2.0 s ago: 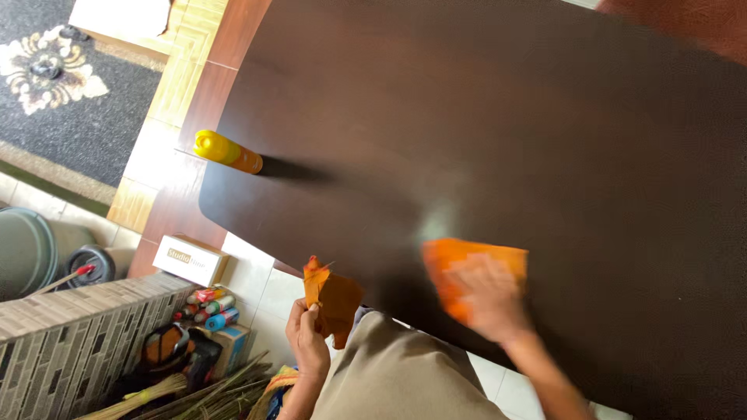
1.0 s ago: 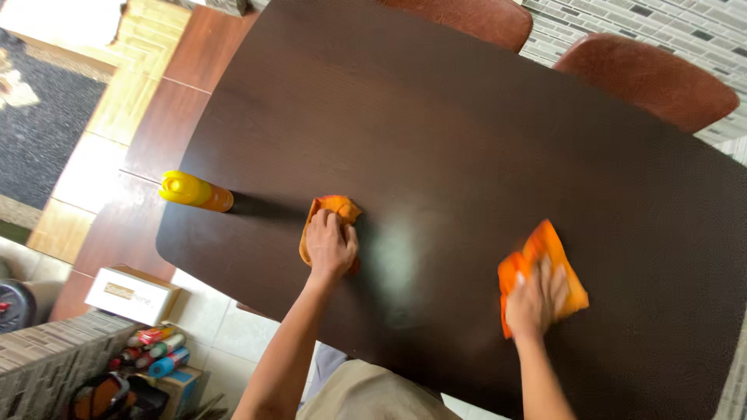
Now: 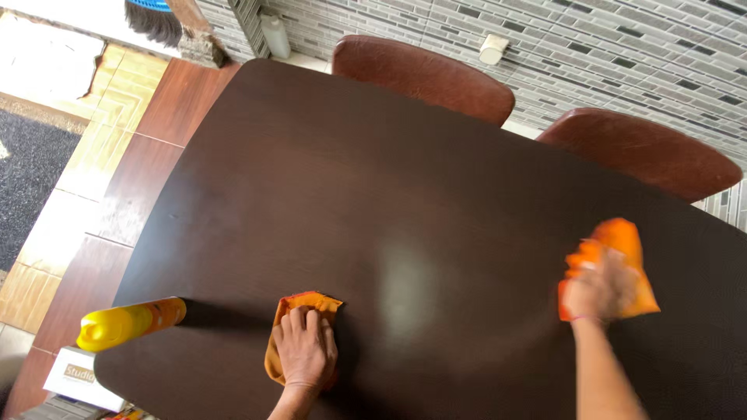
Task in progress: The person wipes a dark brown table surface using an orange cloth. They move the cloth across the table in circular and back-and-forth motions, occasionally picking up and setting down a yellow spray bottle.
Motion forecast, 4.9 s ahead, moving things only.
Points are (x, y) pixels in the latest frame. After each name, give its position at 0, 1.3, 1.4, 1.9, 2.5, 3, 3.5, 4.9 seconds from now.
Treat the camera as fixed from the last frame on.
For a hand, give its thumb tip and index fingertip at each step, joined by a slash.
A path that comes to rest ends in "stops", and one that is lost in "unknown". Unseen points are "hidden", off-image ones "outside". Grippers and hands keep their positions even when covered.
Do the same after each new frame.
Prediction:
bright orange cloth: (609, 271) (434, 276) (380, 383) (475, 301) (432, 354) (404, 296) (533, 291) outside
darker folded orange cloth: (303, 329) (305, 325) (305, 327) (305, 334) (304, 331) (303, 331) (299, 340) outside
left hand: (326, 325)/(317, 321) (324, 320)/(315, 318) (327, 321)/(317, 318) (325, 324)/(316, 324) (323, 323)/(314, 323) (322, 324)/(315, 325) (312, 329)/(304, 324) outside
right hand: (573, 276)/(601, 256) (424, 304)/(417, 270) (366, 419)/(346, 389) (453, 320)/(454, 292) (423, 367)/(414, 339) (393, 324)/(383, 292) (494, 291)/(522, 268) outside

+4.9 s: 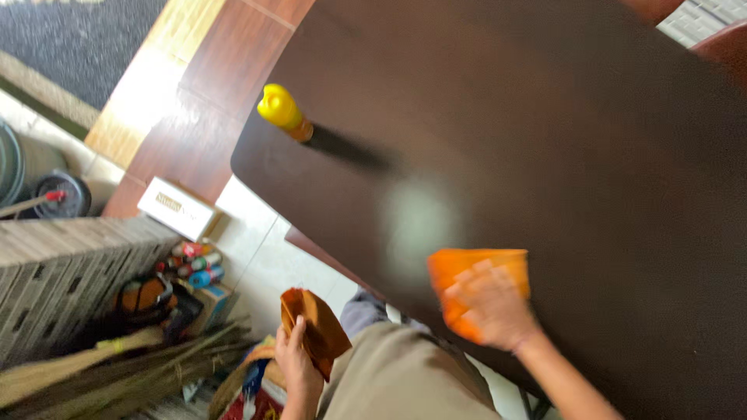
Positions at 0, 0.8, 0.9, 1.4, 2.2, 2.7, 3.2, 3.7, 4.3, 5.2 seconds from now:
bright orange cloth: (476, 286) (445, 301) (392, 262) (579, 370) (650, 334) outside outside (596, 376) (471, 330) (548, 299)
darker folded orange cloth: (314, 328) (322, 303) (321, 294) (393, 282) (445, 302) (426, 295) (495, 319) (487, 322) (407, 354) (411, 344)
left hand: (298, 318)/(299, 312) (311, 294)/(307, 285) (312, 290)/(309, 281) (385, 272)/(385, 264) (442, 292)/(440, 274) (423, 288)/(420, 269) (497, 306)/(497, 289) (486, 315)/(483, 303) (399, 347)/(400, 335) (400, 342)/(399, 326)
right hand: (466, 313)/(449, 286) (432, 339)/(415, 319) (381, 306)/(366, 282) (547, 374)/(564, 355) (622, 346)/(642, 333) (600, 385)/(647, 384) outside (577, 388)/(594, 373) (456, 353)/(458, 330) (517, 325)/(520, 305)

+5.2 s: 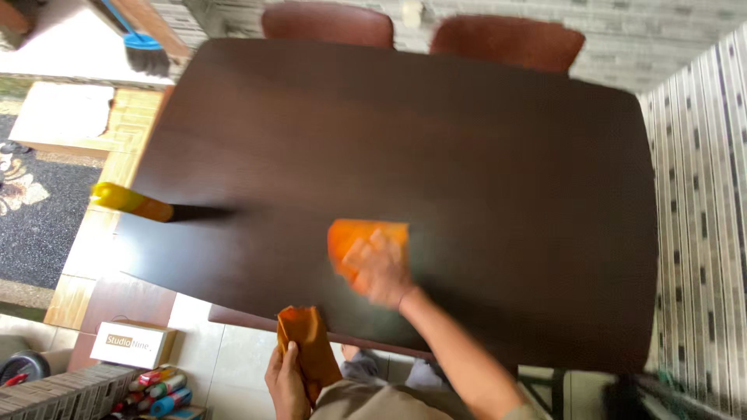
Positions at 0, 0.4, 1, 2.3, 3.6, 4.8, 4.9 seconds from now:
bright orange cloth: (366, 246) (647, 279) (586, 237) (469, 197) (436, 142) (540, 131) (505, 123)
darker folded orange cloth: (307, 346) (317, 370) (368, 283) (348, 242) (368, 214) stops
left hand: (291, 346)/(293, 335) (299, 361)/(295, 348) (364, 289)/(355, 277) (348, 255)/(339, 244) (387, 216)/(379, 211) stops
right hand: (352, 278)/(346, 260) (610, 269)/(635, 251) (544, 243)/(550, 221) (465, 222)/(461, 206) (440, 165)/(426, 156) (508, 128)/(526, 110) (465, 132)/(481, 109)

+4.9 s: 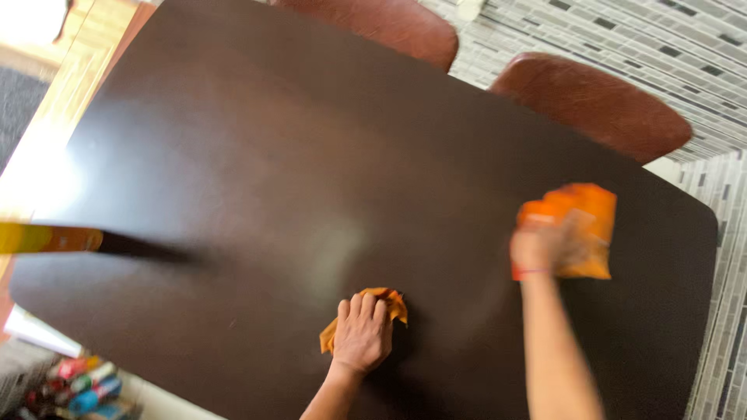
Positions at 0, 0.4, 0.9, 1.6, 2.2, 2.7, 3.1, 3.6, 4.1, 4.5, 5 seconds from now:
bright orange cloth: (570, 232) (387, 117) (662, 190) outside outside (547, 403) outside (331, 413) (334, 296) (387, 327) (216, 419)
darker folded orange cloth: (366, 314) (369, 311) (361, 313) (367, 304) (380, 322) outside outside outside outside outside outside
left hand: (388, 318)/(381, 311) (387, 318)/(379, 310) (373, 320)/(364, 307) (377, 311)/(367, 302) (389, 321)/(378, 318) outside outside outside outside outside outside
right hand: (513, 222)/(543, 200) (374, 145)/(365, 121) (624, 186)/(650, 173) outside/(692, 417) outside (498, 394)/(535, 380) outside outside/(311, 415) (309, 332)/(320, 295) (378, 358)/(364, 326) outside

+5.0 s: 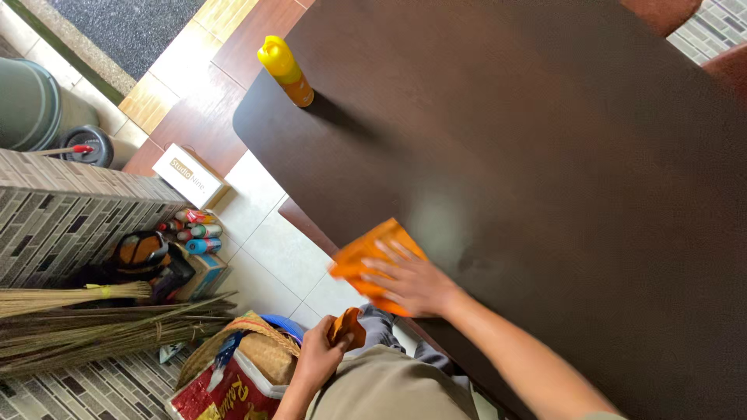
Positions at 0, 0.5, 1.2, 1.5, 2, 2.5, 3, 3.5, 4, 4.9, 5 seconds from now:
bright orange cloth: (378, 262) (399, 211) (405, 222) (403, 212) (401, 210) (411, 222) (549, 180) (312, 207) (578, 273) (572, 275) (479, 277)
darker folded orange cloth: (347, 329) (343, 330) (334, 286) hidden hidden hidden hidden (339, 296) (295, 374) (395, 281) (400, 277)
left hand: (349, 334)/(338, 329) (347, 340)/(338, 331) (336, 277)/(317, 269) (312, 229)/(326, 230) (319, 222)/(328, 229) (318, 220)/(327, 225) (317, 218)/(324, 223) (303, 288)/(326, 274) (298, 362)/(296, 362) (397, 274)/(389, 259) (402, 271)/(394, 256)
right hand: (386, 294)/(364, 273) (393, 227)/(385, 200) (407, 223)/(395, 199) (406, 231)/(397, 203) (395, 220)/(389, 194) (405, 244)/(396, 214) (513, 190)/(537, 170) (316, 243)/(298, 221) (537, 285)/(572, 255) (530, 286)/(570, 266) (463, 305)/(464, 276)

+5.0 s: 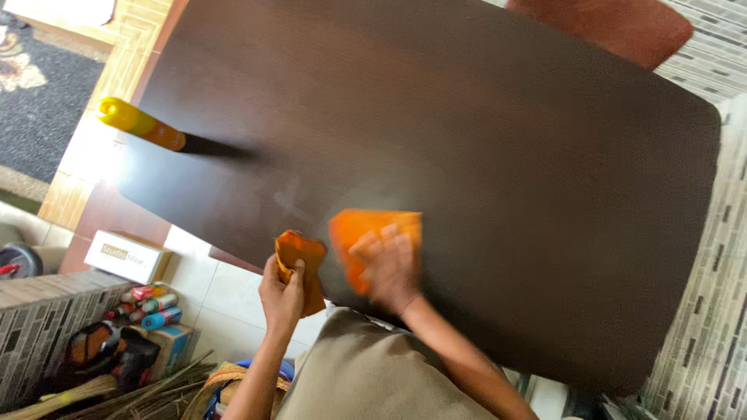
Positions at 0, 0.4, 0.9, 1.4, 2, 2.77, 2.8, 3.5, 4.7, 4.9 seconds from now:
bright orange cloth: (375, 244) (639, 329) (535, 321) (504, 298) (589, 149) (575, 48) (557, 37) (484, 21) (516, 15) (406, 9)
darker folded orange cloth: (301, 268) (306, 269) (374, 258) (452, 217) (446, 214) (443, 220) (442, 221) (438, 228) (442, 229) (444, 224)
left hand: (299, 262)/(290, 252) (307, 260)/(298, 250) (376, 252)/(368, 237) (450, 219)/(444, 217) (448, 217)/(444, 211) (440, 229)/(439, 217) (439, 230)/(437, 218) (434, 238)/(433, 222) stops
right hand: (371, 273)/(359, 247) (595, 312)/(616, 298) (524, 347)/(531, 329) (484, 319)/(495, 296) (559, 156)/(588, 137) (542, 53)/(583, 39) (526, 43)/(566, 26) (478, 46)/(474, 29) (482, 33)/(515, 5) (393, 41)/(391, 11)

